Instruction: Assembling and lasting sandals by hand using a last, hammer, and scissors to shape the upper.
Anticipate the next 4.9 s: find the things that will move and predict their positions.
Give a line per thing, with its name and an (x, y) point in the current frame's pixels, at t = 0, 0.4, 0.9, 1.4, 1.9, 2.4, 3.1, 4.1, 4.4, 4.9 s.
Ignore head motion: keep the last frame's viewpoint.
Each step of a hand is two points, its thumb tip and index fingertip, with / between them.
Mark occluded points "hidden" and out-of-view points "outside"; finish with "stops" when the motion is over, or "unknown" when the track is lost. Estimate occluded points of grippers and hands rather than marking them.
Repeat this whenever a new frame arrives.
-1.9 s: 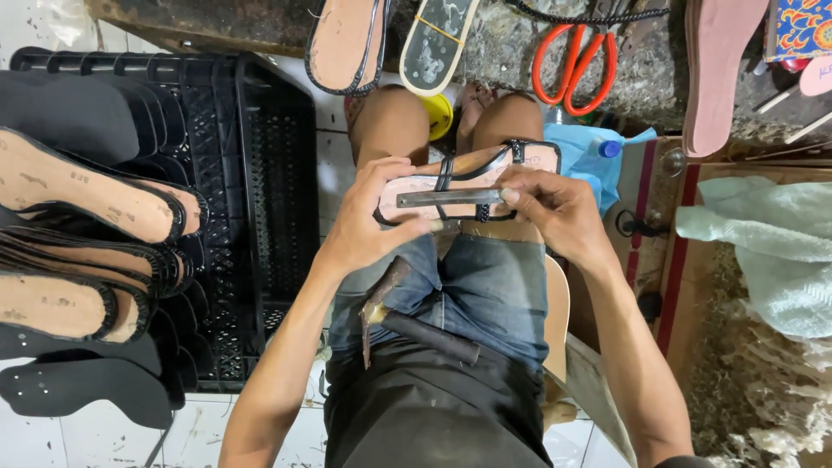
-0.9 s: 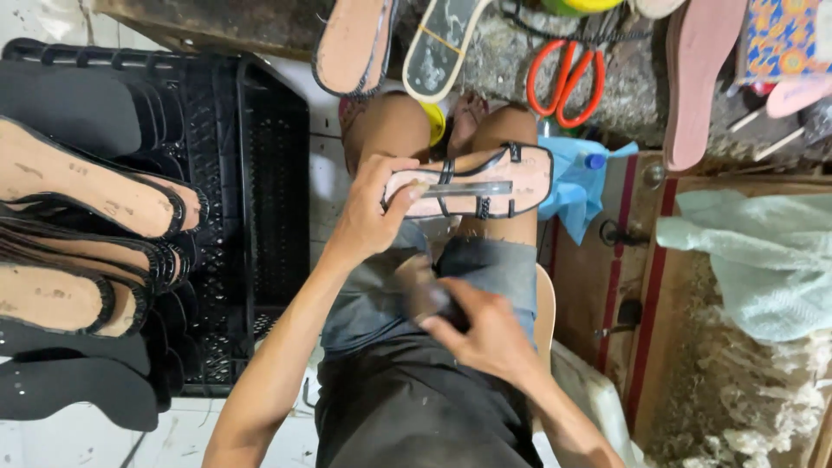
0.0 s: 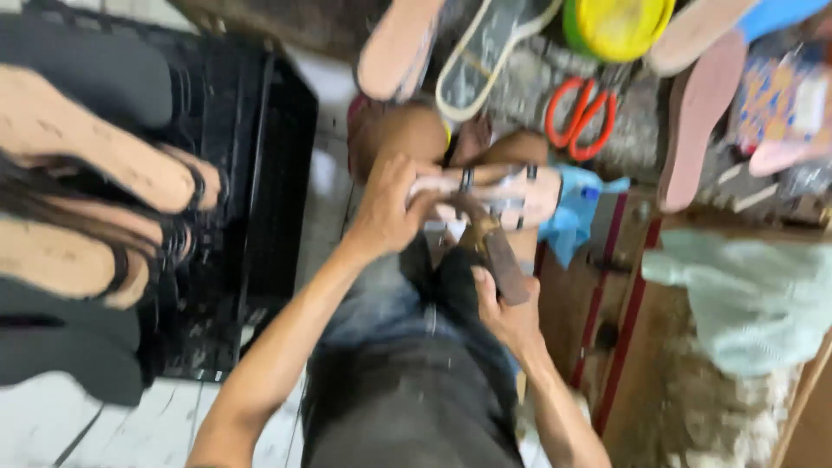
black-strapped sandal on a wooden last: (484, 195) (470, 215) (456, 213) stops
flat metal shank strip: (487, 204) (486, 235) (500, 235) hidden hidden hidden hidden (505, 242) stops
cobbler's hammer with black handle: (491, 250) (387, 312) stops
pink sole piece: (699, 117) (699, 117) (713, 111) (708, 116) (729, 111) (726, 111) (671, 198) (480, 275) (481, 286) (504, 299)
left hand: (440, 193)/(440, 172) (432, 230)/(435, 220) (460, 236)/(452, 219) (592, 213)/(584, 201) (675, 145)/(690, 130) (681, 140)/(717, 119) (665, 196)/(652, 197) (492, 300)/(488, 288) (484, 312)/(468, 312) (480, 308)/(479, 295)
right hand: (472, 274)/(485, 268) (518, 267)/(527, 256) (681, 166)/(688, 171) (696, 161)/(697, 155) (710, 178)/(718, 165) (735, 163)/(739, 161) (634, 247)/(643, 248) (479, 310)/(506, 277) (487, 326)/(500, 313) (477, 336)/(512, 281)

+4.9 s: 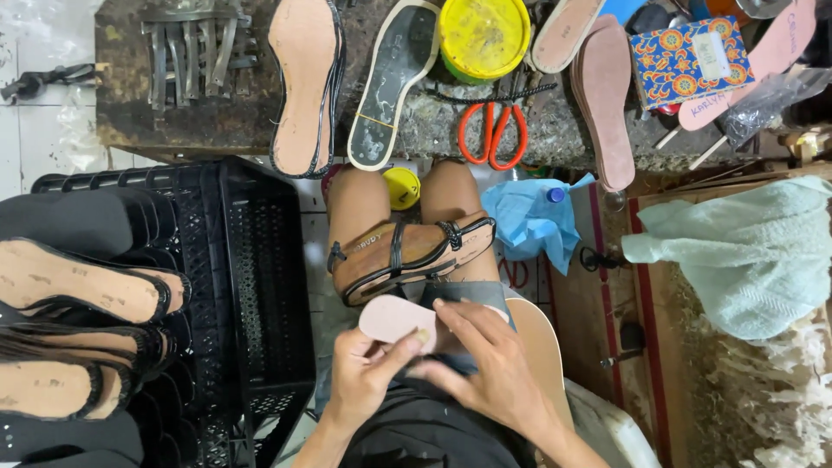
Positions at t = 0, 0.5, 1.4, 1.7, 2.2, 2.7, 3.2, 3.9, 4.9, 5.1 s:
black-strapped sandal on a wooden last: (413, 256) (413, 256) (418, 248) (420, 243) (426, 230) stops
flat metal shank strip: (419, 274) (419, 274) (401, 251) (395, 244) hidden hidden hidden hidden hidden hidden
cobbler's hammer with black handle: (381, 367) (381, 367) (381, 367) (381, 367) (381, 367) (381, 367) (381, 367) (381, 367) (380, 365) (421, 349)
pink sole piece: (429, 325) (424, 348) (414, 232) (431, 215) (417, 243) (418, 242) (418, 242) (413, 237) (434, 242) (434, 239)
left hand: (418, 340)/(419, 327) (418, 358)/(413, 319) (390, 293)/(370, 254) (377, 272)/(363, 231) (389, 275)/(367, 221) (390, 272)/(366, 221) (390, 275)/(368, 220) (379, 254)/(377, 235) (399, 234)/(419, 205) (395, 235)/(417, 201)
right hand: (417, 367)/(436, 306) (438, 365)/(432, 367) (428, 279)/(433, 234) (453, 256)/(463, 207) (434, 264)/(431, 228) (441, 260)/(437, 225) (433, 262)/(430, 225) (434, 253)/(434, 214) (377, 387)/(377, 341) (415, 362)/(416, 327)

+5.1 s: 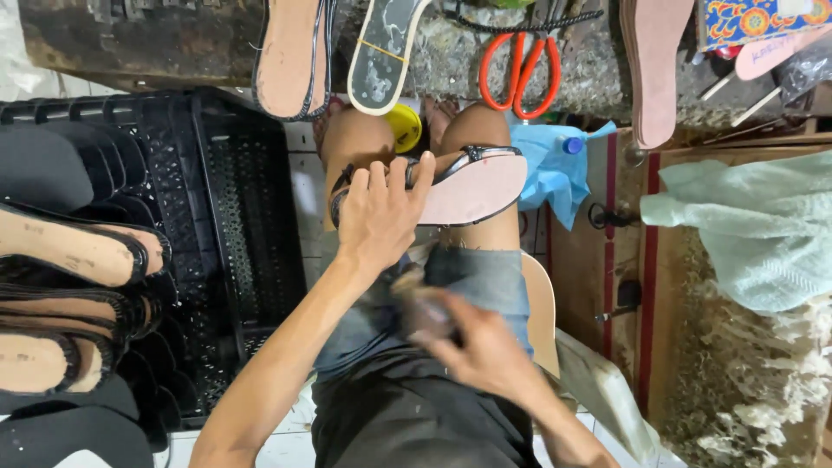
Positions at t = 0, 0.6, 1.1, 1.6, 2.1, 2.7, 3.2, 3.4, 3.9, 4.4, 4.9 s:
black-strapped sandal on a wooden last: (432, 189) (431, 183) (432, 177) (435, 188) (431, 214) (427, 208) (425, 189) (424, 194) (426, 188) (434, 218) (424, 201)
cobbler's hammer with black handle: (422, 309) (540, 196) (585, 227) (546, 232) (587, 262) (491, 323) (479, 266) (483, 269) (477, 268) (528, 277) (511, 247)
pink sole piece: (445, 199) (444, 193) (445, 188) (448, 199) (450, 236) (430, 208) (427, 189) (427, 194) (429, 188) (441, 239) (424, 216)
left hand: (399, 193)/(427, 155) (391, 191)/(426, 150) (403, 187)/(434, 151) (396, 201)/(431, 154) (425, 258)/(426, 194) (437, 224)/(394, 187) (431, 204)/(385, 172) (428, 208)/(384, 178) (429, 204)/(386, 173) (418, 260)/(444, 185) (396, 229)/(368, 190)
right hand: (422, 335)/(422, 297) (513, 205)/(510, 223) (537, 240)/(521, 267) (526, 256)/(513, 278) (558, 239)/(616, 214) (462, 308)/(464, 296) (451, 234)/(455, 227) (455, 242)/(460, 235) (447, 237)/(451, 231) (501, 261)/(497, 242) (467, 232)/(462, 222)

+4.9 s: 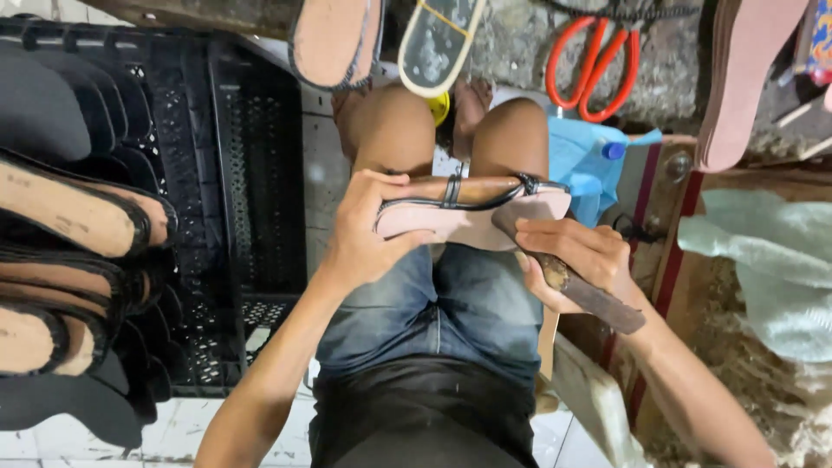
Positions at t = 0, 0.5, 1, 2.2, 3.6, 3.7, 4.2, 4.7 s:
black-strapped sandal on a wooden last: (471, 208) (453, 185) (446, 186) (460, 187) (467, 212) stops
cobbler's hammer with black handle: (556, 270) (489, 232) (464, 234) (450, 230) (474, 297) (435, 273) (446, 307) (431, 296)
pink sole piece: (468, 225) (438, 209) (402, 205) (403, 204) (473, 221) (474, 224) stops
left hand: (435, 234)/(410, 188) (428, 222)/(404, 185) (423, 217)/(400, 181) (423, 225)/(390, 174) (443, 243)/(479, 178) (443, 246)/(477, 174) (444, 255)/(477, 177) (446, 247)/(485, 179)
right hand: (522, 255)/(516, 242) (449, 232)/(445, 223) (429, 221)/(428, 214) (394, 232)/(403, 222) (423, 279)/(433, 283) (410, 278)/(422, 271) (402, 292)/(416, 300) (418, 304)/(433, 299)

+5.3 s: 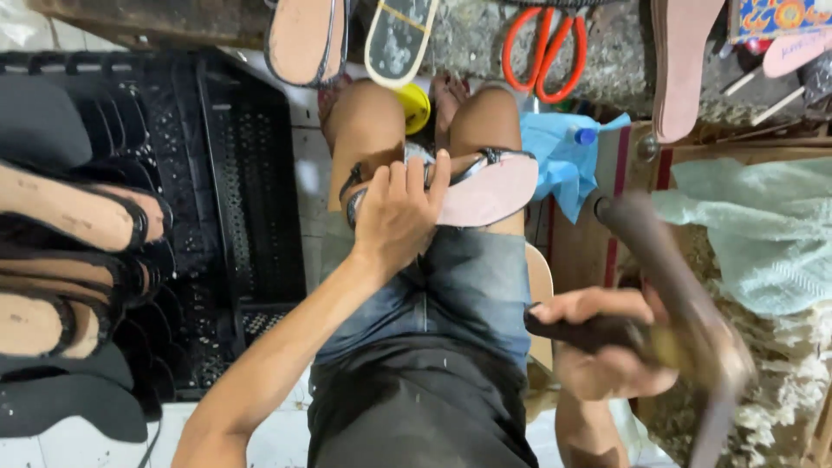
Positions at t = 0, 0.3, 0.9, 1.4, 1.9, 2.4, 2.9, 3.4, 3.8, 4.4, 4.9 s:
black-strapped sandal on a wooden last: (442, 187) (457, 186) (455, 183) (454, 182) (448, 184) (457, 212) (446, 208) (433, 201) (429, 207) (434, 223) (425, 194)
cobbler's hammer with black handle: (657, 338) (563, 254) (507, 269) (600, 337) (540, 262) (577, 314) (495, 267) (507, 201) (474, 124) (574, 236) (542, 229)
pink sole piece: (455, 199) (470, 198) (467, 194) (465, 194) (459, 195) (460, 215) (448, 208) (438, 201) (433, 207) (444, 236) (442, 204)
left hand: (422, 180)/(443, 154) (426, 176)/(452, 154) (421, 170)/(452, 153) (416, 176)/(452, 147) (410, 206)/(449, 155) (469, 232)/(435, 170) (457, 213)/(414, 184) (459, 209)/(412, 185) (460, 222)/(413, 191) (449, 253)/(436, 168) (409, 229)/(442, 147)
right hand: (572, 306)/(557, 290) (525, 275)/(530, 270) (488, 306)/(499, 293) (540, 308)/(537, 285) (515, 270)/(513, 255) (528, 301)/(551, 269) (471, 248)/(476, 255) (475, 201)/(480, 191) (452, 144)/(448, 127) (543, 228)/(542, 205) (507, 227)/(508, 212)

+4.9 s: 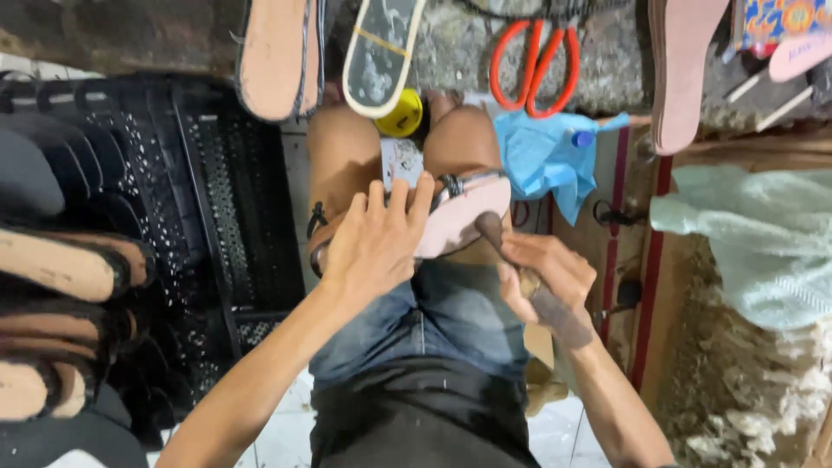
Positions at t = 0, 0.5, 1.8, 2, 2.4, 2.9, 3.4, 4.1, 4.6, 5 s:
black-strapped sandal on a wooden last: (413, 221) (407, 207) (398, 221) (398, 224) (407, 223) (400, 269) (403, 309) (397, 316) (418, 301) (405, 349)
cobbler's hammer with black handle: (530, 283) (492, 159) (493, 257) (464, 266) (376, 371) (367, 385) stops
pink sole piece: (432, 230) (426, 220) (418, 233) (415, 235) (424, 230) (404, 275) (409, 313) (405, 320) (424, 305) (410, 353)
orange-handled scissors: (538, 56) (538, 56) (538, 56) (538, 56) (538, 56) (533, 52) (561, 118) (611, 118) (659, 72) (572, 283)
black braided strap: (546, 16) (546, 16) (546, 16) (546, 16) (546, 16) (546, 16) (529, 48) (564, 38) hidden hidden
left hand: (400, 253)/(429, 175) (396, 248)/(413, 160) (387, 227)/(387, 190) (383, 227)/(390, 186) (426, 263)/(409, 180) (415, 292)/(378, 222) (418, 328)/(375, 236) (408, 331)/(365, 259) (429, 313)/(394, 246) (412, 344)/(391, 253)
right hand: (498, 263)/(498, 247) (474, 185)/(473, 184) (487, 253)/(481, 282) (461, 248)/(467, 237) (380, 379)/(398, 352) (512, 82)/(545, 66) (561, 131)/(573, 98) (603, 117)/(639, 90) (662, 66)/(702, 58) (537, 299)/(570, 288)

